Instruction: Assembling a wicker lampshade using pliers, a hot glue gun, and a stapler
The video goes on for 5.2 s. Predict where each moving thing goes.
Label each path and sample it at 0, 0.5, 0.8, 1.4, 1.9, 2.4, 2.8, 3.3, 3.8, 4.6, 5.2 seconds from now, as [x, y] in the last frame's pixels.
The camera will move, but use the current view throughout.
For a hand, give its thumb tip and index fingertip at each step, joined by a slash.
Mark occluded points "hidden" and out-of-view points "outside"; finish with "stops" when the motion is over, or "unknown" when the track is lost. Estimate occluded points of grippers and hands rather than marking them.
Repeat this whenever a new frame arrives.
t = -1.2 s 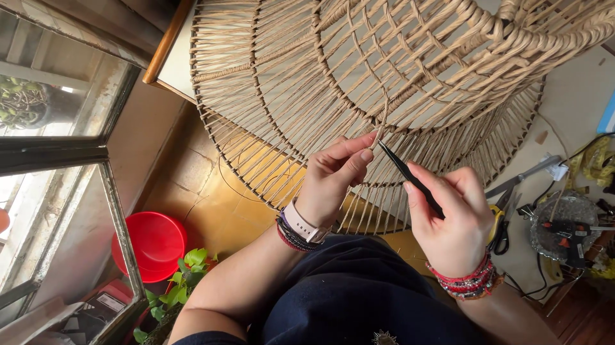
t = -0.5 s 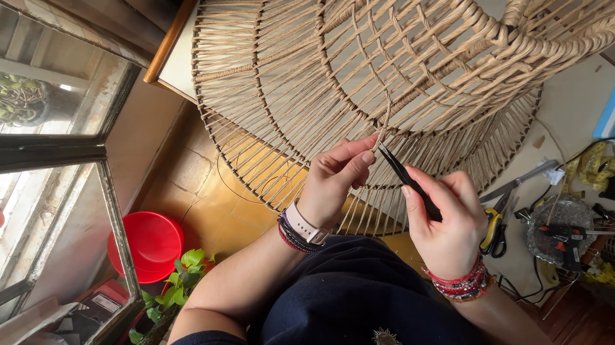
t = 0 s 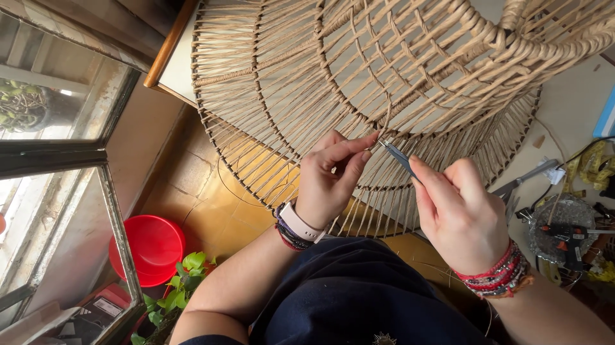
black tweezers: [407, 166] [409, 161] [415, 168] [410, 160] [403, 154] [402, 152] [402, 151] [400, 152] [405, 161] [488, 208] [509, 203]
left hand: [367, 153]/[373, 133] [368, 155]/[374, 136] [369, 154]/[376, 137] [368, 154]/[373, 135] [366, 156]/[372, 140] [365, 154]/[371, 137] [365, 155]/[372, 137] [363, 156]/[371, 138] [373, 154]/[372, 139] [409, 176]/[412, 166] [465, 244]/[461, 236]
right hand: [421, 179]/[413, 162] [425, 177]/[417, 159] [418, 180]/[415, 163] [424, 173]/[415, 157] [431, 166]/[412, 157] [436, 162]/[410, 152] [438, 159]/[412, 151] [433, 162]/[409, 151] [413, 175]/[411, 158] [475, 217]/[492, 202] [483, 216]/[504, 215]

